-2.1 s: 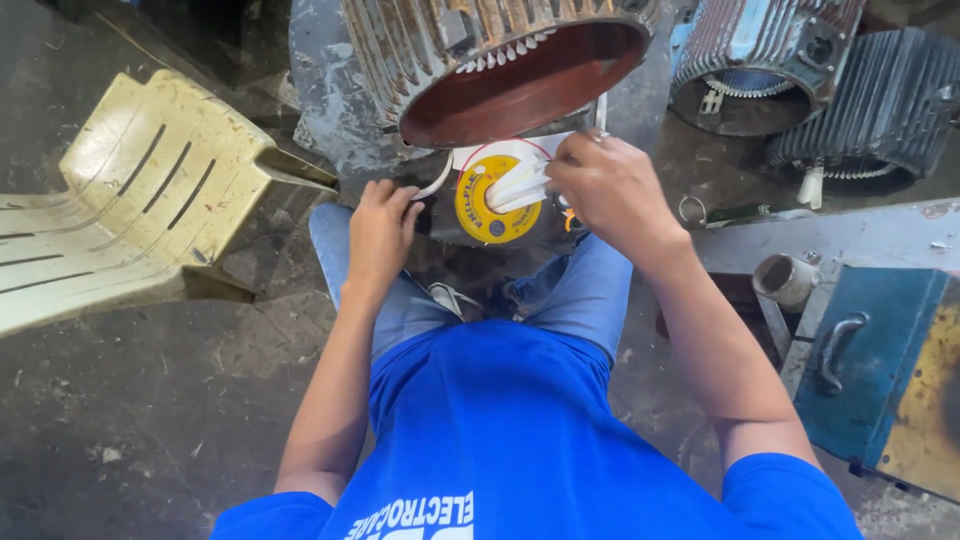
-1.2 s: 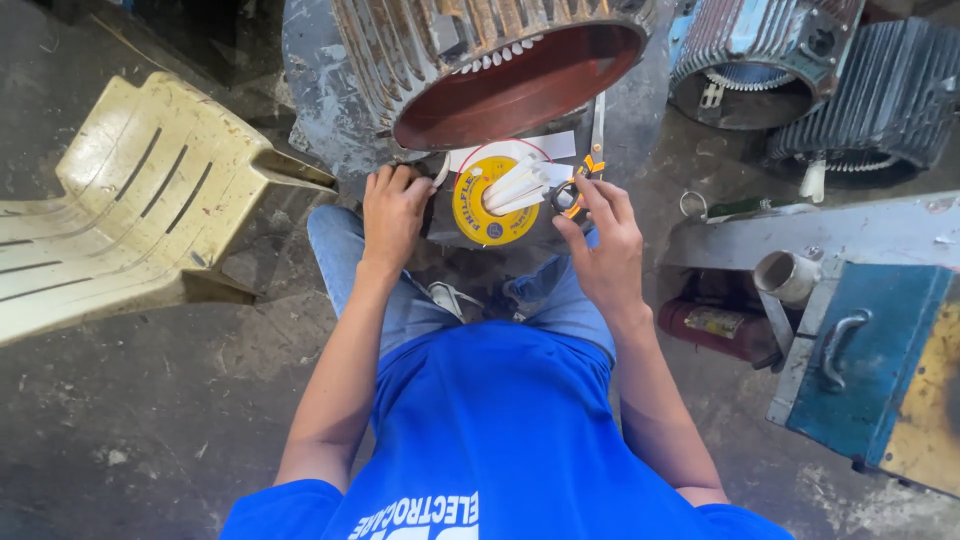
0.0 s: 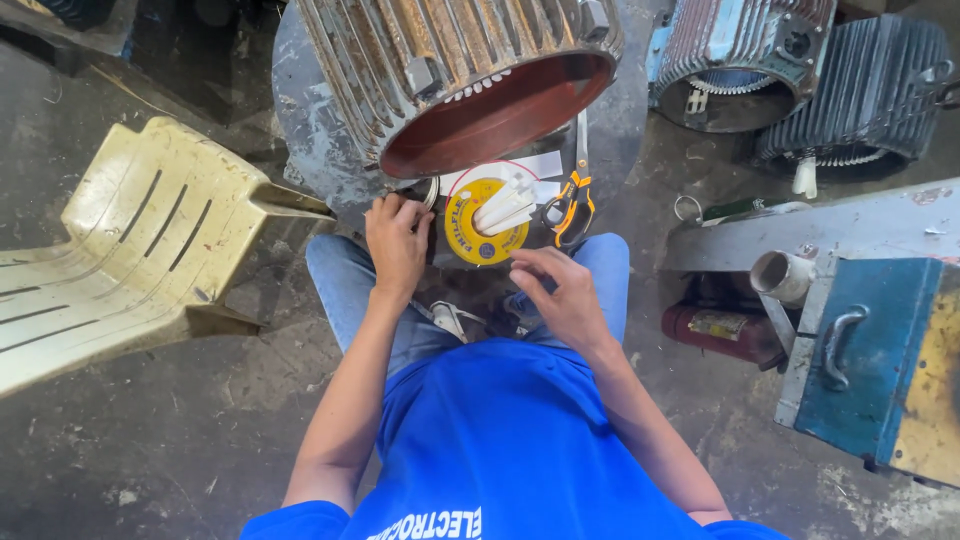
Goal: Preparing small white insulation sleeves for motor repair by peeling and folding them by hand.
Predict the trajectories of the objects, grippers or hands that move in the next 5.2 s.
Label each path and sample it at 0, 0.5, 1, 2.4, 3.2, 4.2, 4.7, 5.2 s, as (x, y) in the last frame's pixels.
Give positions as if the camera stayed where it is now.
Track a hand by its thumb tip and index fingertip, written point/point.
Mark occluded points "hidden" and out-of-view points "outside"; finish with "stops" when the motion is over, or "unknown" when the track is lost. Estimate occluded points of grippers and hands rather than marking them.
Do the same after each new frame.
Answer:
small white insulation paper strip: (430, 212) (416, 204) (490, 284) (516, 304) (513, 274) (510, 283) (505, 272) (510, 283)
left hand: (433, 207)/(421, 215) (420, 221)/(408, 220) (484, 273)/(485, 276) (511, 302)/(521, 298) (491, 268)/(511, 263) (506, 275)/(511, 282) (491, 268)/(492, 270) (504, 281)/(512, 282)
right hand: (510, 273)/(507, 255) (508, 278)/(504, 261) (509, 291)/(505, 286) (518, 304)/(514, 296) (524, 279)/(518, 281) (517, 282)/(512, 284) (522, 281)/(512, 277) (520, 289)/(517, 288)

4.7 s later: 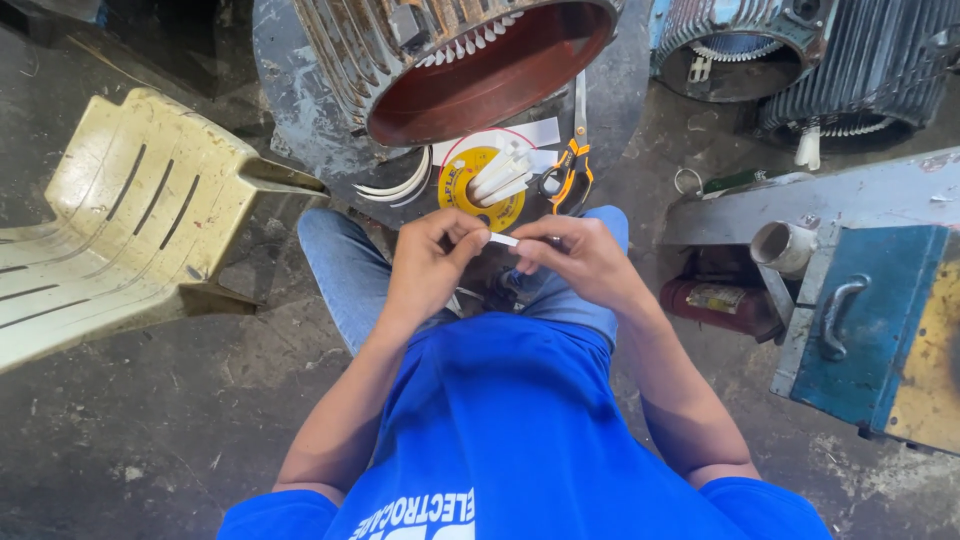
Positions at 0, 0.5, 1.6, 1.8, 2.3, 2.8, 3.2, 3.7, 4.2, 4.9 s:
small white insulation paper strip: (502, 239) (508, 250) (497, 252) (496, 256) (507, 259) (494, 254) (504, 257) (502, 253) (519, 248) (517, 252)
left hand: (488, 235)/(489, 236) (501, 248)/(510, 249) (503, 248)/(513, 256) (489, 255)/(501, 256) (498, 256)/(510, 266) (480, 258)/(493, 259) (500, 260)/(513, 263) (504, 261)/(513, 271) (515, 265)/(524, 255) (513, 261)/(525, 258)

